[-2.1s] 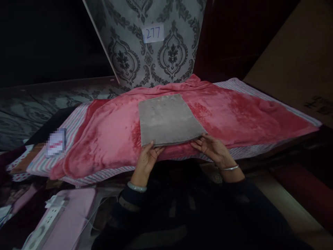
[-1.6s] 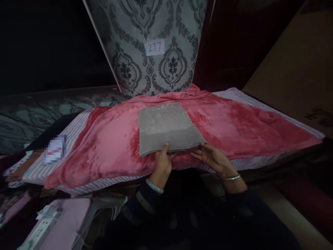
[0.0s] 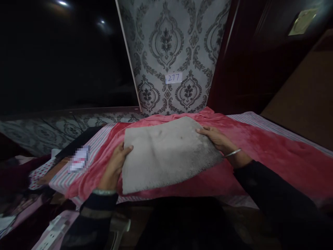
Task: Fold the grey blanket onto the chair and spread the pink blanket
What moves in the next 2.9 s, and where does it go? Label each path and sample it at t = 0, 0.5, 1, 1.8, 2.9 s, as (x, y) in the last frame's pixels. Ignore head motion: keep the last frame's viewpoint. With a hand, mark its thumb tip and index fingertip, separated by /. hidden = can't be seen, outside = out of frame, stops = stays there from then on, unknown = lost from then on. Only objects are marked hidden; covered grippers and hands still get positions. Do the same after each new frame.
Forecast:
folded grey blanket: (169, 154) (182, 159) (179, 161) (182, 159) (184, 159)
left hand: (137, 149)/(134, 142) (158, 143)/(156, 137) (187, 148)/(183, 140) (176, 160)/(173, 148) (152, 166)/(149, 157)
right hand: (194, 132)/(195, 133) (209, 145)/(209, 136) (190, 149)/(188, 141) (194, 155)/(194, 144) (218, 161)/(217, 160)

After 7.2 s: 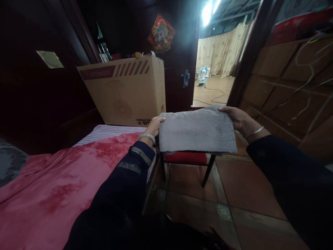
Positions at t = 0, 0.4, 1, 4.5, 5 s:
pink plush blanket: (44, 198) (44, 198) (44, 198) hidden outside
left hand: (168, 120)/(167, 118) (167, 119)/(166, 117) (194, 126)/(189, 114) unknown

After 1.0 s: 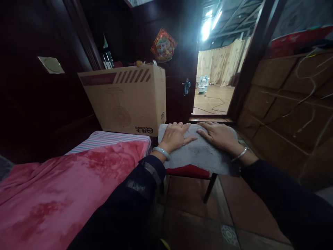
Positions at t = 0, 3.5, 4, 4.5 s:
pink plush blanket: (52, 198) hidden outside hidden

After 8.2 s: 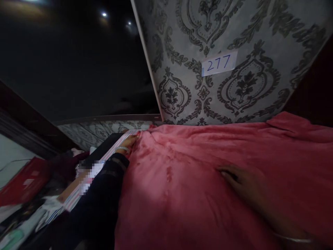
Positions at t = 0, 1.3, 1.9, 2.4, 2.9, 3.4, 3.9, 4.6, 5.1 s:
pink plush blanket: (219, 184) outside outside outside (217, 219) (238, 202) (246, 202) (256, 211) (234, 175)
left hand: (141, 135)/(140, 136) (108, 199)/(105, 204) unknown
right hand: (225, 172)/(217, 169) outside unknown

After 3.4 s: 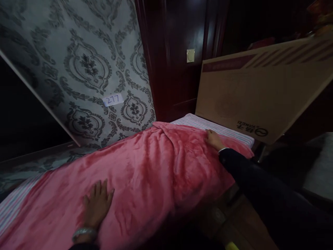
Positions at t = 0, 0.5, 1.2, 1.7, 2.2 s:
pink plush blanket: (143, 177) (146, 174) (147, 174) (147, 165) (147, 159)
left hand: (109, 191)/(106, 181) (108, 191)/(104, 182) (107, 188)/(104, 181) (113, 167)/(111, 162) (111, 172)/(111, 169)
right hand: (206, 138)/(205, 130) (200, 144)/(198, 145) (186, 154)/(188, 158) (176, 126)/(176, 123) (171, 122)/(169, 121)

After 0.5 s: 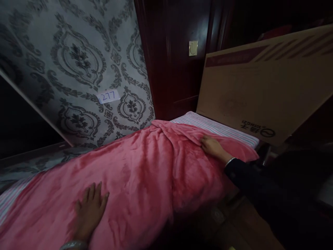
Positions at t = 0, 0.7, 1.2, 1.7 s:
pink plush blanket: (143, 177) (144, 178) (145, 166) (145, 159)
left hand: (102, 195)/(99, 185) (101, 191)/(99, 184) (109, 168)/(108, 163) (107, 173)/(107, 170)
right hand: (202, 145)/(199, 146) (186, 157)/(188, 161) (176, 124)/(176, 121) (171, 120)/(169, 120)

